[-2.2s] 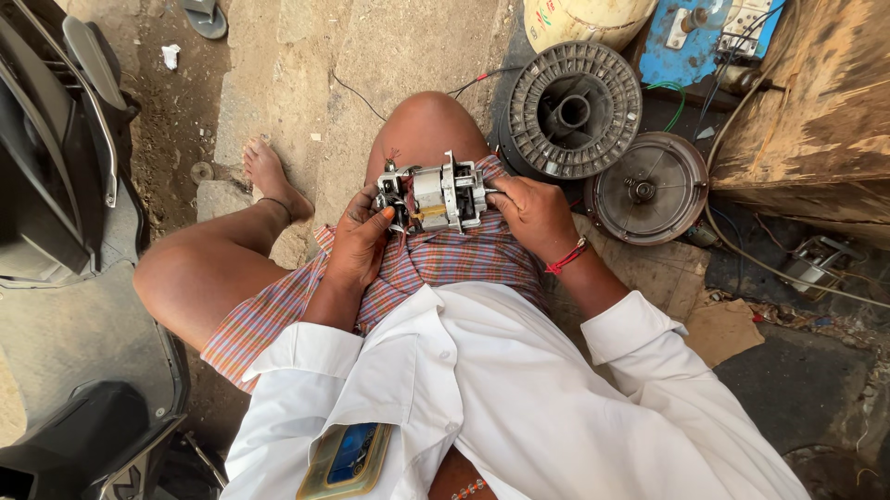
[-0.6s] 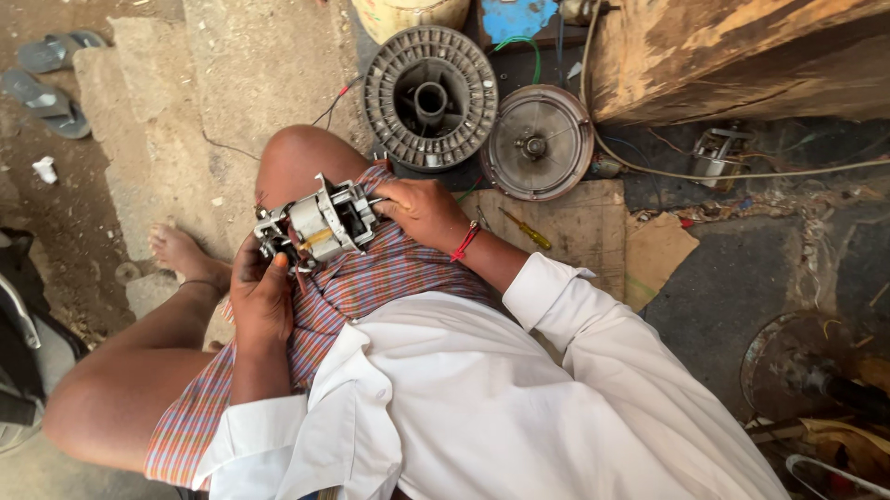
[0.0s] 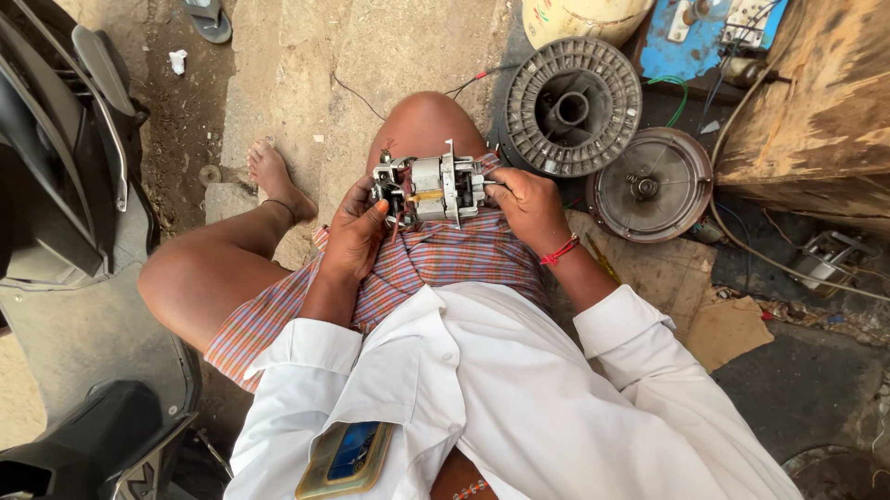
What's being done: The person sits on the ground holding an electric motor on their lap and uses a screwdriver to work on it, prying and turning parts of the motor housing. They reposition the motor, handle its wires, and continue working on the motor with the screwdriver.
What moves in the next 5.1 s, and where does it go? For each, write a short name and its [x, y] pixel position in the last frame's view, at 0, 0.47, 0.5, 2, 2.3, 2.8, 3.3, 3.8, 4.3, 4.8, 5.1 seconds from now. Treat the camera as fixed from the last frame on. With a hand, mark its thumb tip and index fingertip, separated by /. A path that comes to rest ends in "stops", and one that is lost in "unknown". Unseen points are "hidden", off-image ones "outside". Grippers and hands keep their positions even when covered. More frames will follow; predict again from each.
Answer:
silver electric motor: [431, 189] [447, 175] [447, 173] [421, 187] [419, 187] [414, 191] [409, 194] [409, 197] [411, 201] [404, 203] [402, 204]
left hand: [387, 198]/[385, 168] [404, 184]/[399, 153] [405, 182]/[400, 151] [380, 195]/[372, 162] [379, 196]/[371, 163] [374, 198]/[366, 167] [370, 203]/[364, 171] [368, 205]/[363, 173] stops
right hand: [491, 188]/[491, 174] [507, 175]/[504, 165] [507, 174]/[504, 165] [478, 192]/[476, 186] [473, 193]/[472, 187] [479, 199]/[475, 185] [474, 201]/[479, 194] [472, 202]/[471, 200] [475, 204]/[472, 207] [467, 204]/[468, 206] [465, 210]/[466, 216]

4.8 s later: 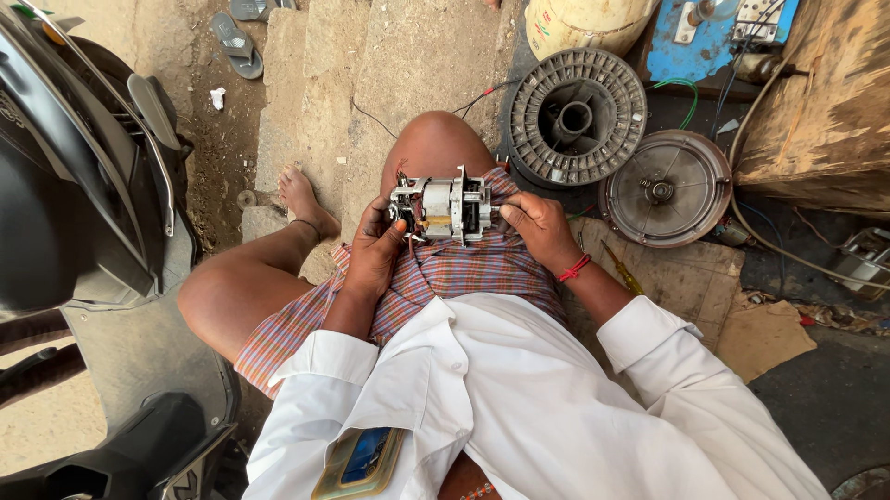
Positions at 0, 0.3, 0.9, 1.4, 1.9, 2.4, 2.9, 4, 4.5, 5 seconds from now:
left hand: [406, 216]/[399, 184] [404, 218]/[397, 185] [397, 216]/[391, 186] [395, 212]/[390, 183] [402, 211]/[385, 180] [399, 209]/[385, 187] [392, 215]/[386, 186] [398, 239]/[389, 188] [404, 254]/[391, 188] [414, 266]/[380, 190]
right hand: [503, 206]/[504, 209] [501, 212]/[502, 218] [495, 215]/[498, 202] [488, 213]/[500, 207] [489, 215]/[496, 210] [488, 216]/[495, 214] [487, 217]/[493, 216] [494, 220]/[490, 224] [505, 212]/[500, 222] [501, 215]/[495, 226]

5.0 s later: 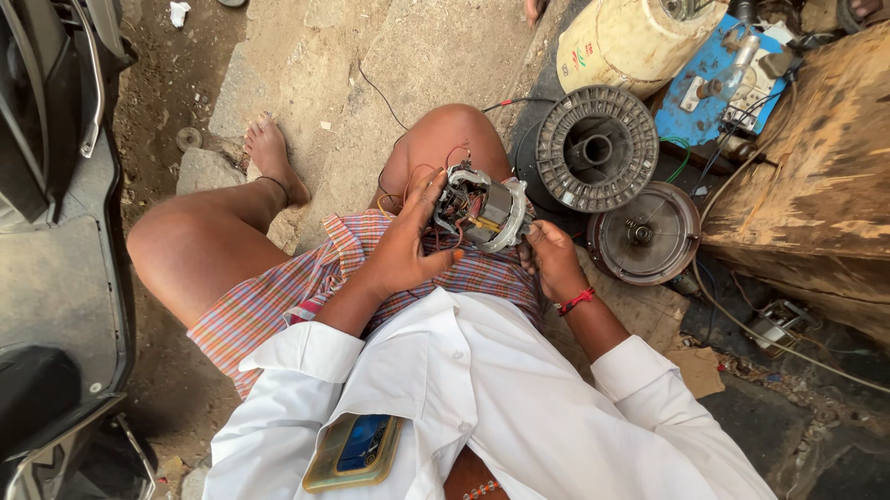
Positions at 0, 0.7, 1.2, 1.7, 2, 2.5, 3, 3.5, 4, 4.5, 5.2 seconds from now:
left hand: [456, 257]/[441, 171] [482, 240]/[443, 158] [484, 235]/[458, 158] [504, 252]/[456, 156] [507, 249]/[458, 153] [500, 241]/[462, 153] [500, 254]/[456, 154] [499, 247]/[457, 156] [500, 246]/[458, 154] [496, 249]/[455, 154] [492, 247]/[451, 155]
right hand: [529, 223]/[518, 232] [525, 230]/[515, 240] [523, 233]/[514, 244] [523, 232]/[513, 242] [524, 231]/[512, 240] [522, 245]/[525, 237] [519, 245]/[530, 243] [519, 246]/[531, 239] [521, 244]/[533, 243] [520, 226]/[512, 237] [514, 240]/[523, 239]

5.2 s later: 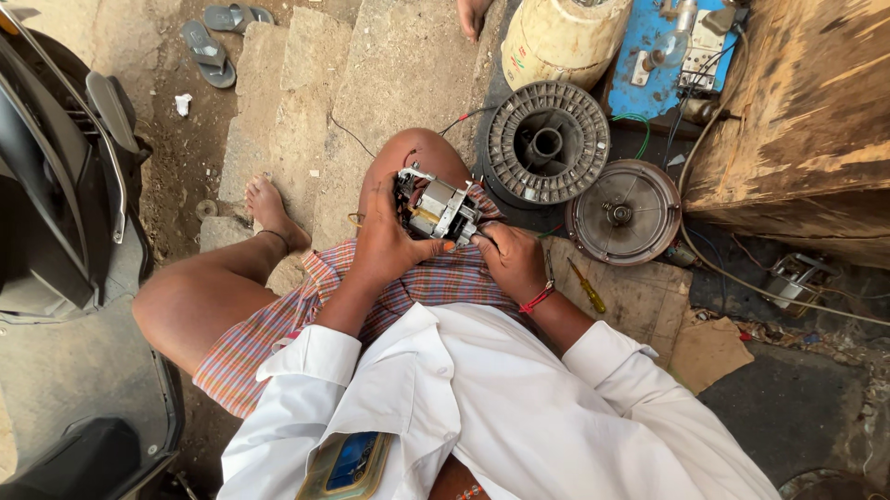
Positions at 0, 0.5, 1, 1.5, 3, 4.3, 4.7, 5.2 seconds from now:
silver electric motor: [438, 208] [442, 210] [445, 210] [439, 206] [441, 207] [422, 206] stops
left hand: [449, 249]/[393, 172] [450, 255]/[396, 168] [456, 262]/[411, 167] [449, 249]/[393, 168] [454, 255]/[395, 167] [436, 250]/[376, 168] [439, 244]/[379, 161] [432, 243]/[374, 163]
right hand: [475, 238]/[483, 236] [475, 246]/[480, 243] [503, 218]/[501, 207] [487, 241]/[490, 221] [477, 249]/[481, 229] [463, 240]/[473, 235] [463, 236]/[473, 232] [458, 235]/[460, 238]

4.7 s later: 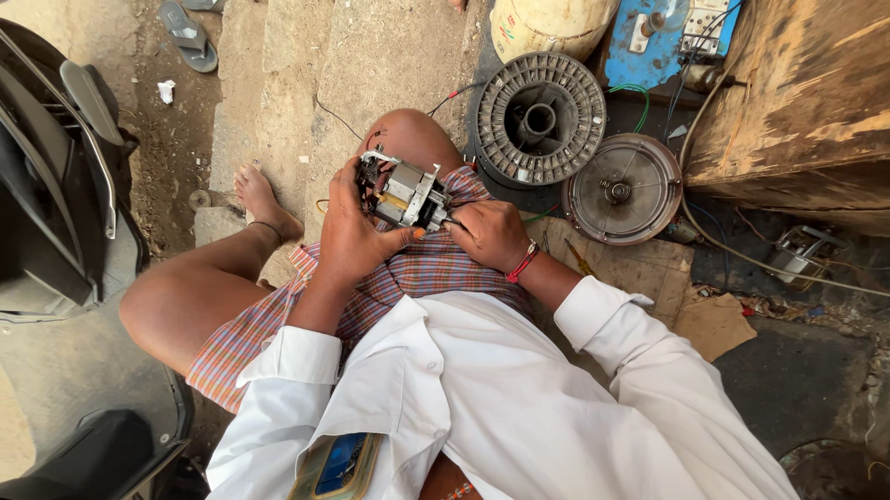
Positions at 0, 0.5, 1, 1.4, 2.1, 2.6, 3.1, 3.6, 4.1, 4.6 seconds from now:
yellow screwdriver: [580, 260] [580, 260] [580, 260] [580, 260] [580, 260] [580, 260] [579, 267] [415, 195] [373, 193] [360, 196]
right hand: [447, 227]/[458, 222] [443, 225]/[446, 228] [444, 228]/[457, 224] [443, 229]/[457, 228] [444, 234]/[456, 233] [514, 246]/[526, 235] [579, 276]/[591, 267] [448, 202]/[448, 184] [403, 193]/[408, 180] [394, 195]/[399, 188]

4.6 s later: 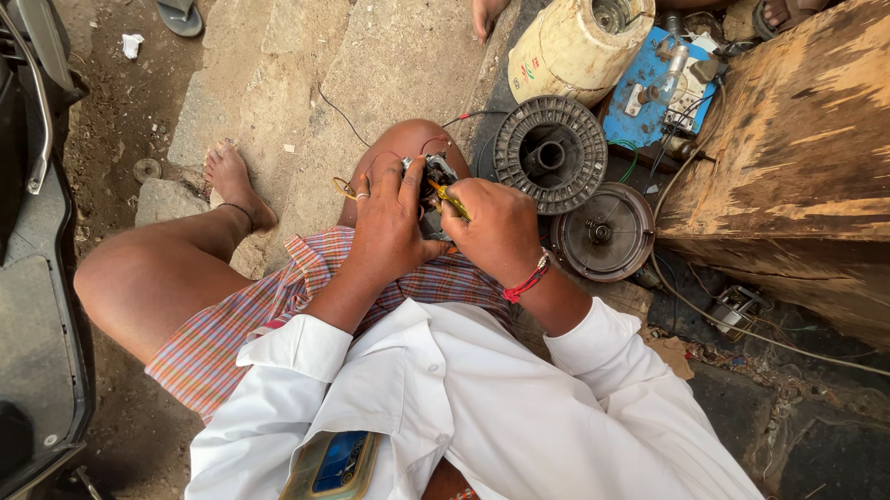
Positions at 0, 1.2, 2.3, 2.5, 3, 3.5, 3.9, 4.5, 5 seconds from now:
yellow screwdriver: [451, 200] [468, 204] [477, 206] [479, 206] [480, 210] [517, 219] [515, 220] [530, 232] [488, 148]
right hand: [446, 205]/[454, 199] [458, 210]/[467, 205] [449, 212]/[458, 202] [447, 212]/[458, 201] [450, 215]/[459, 203] [503, 230]/[508, 221] [519, 243]/[513, 225] [496, 249]/[497, 237] [456, 156]/[460, 137]

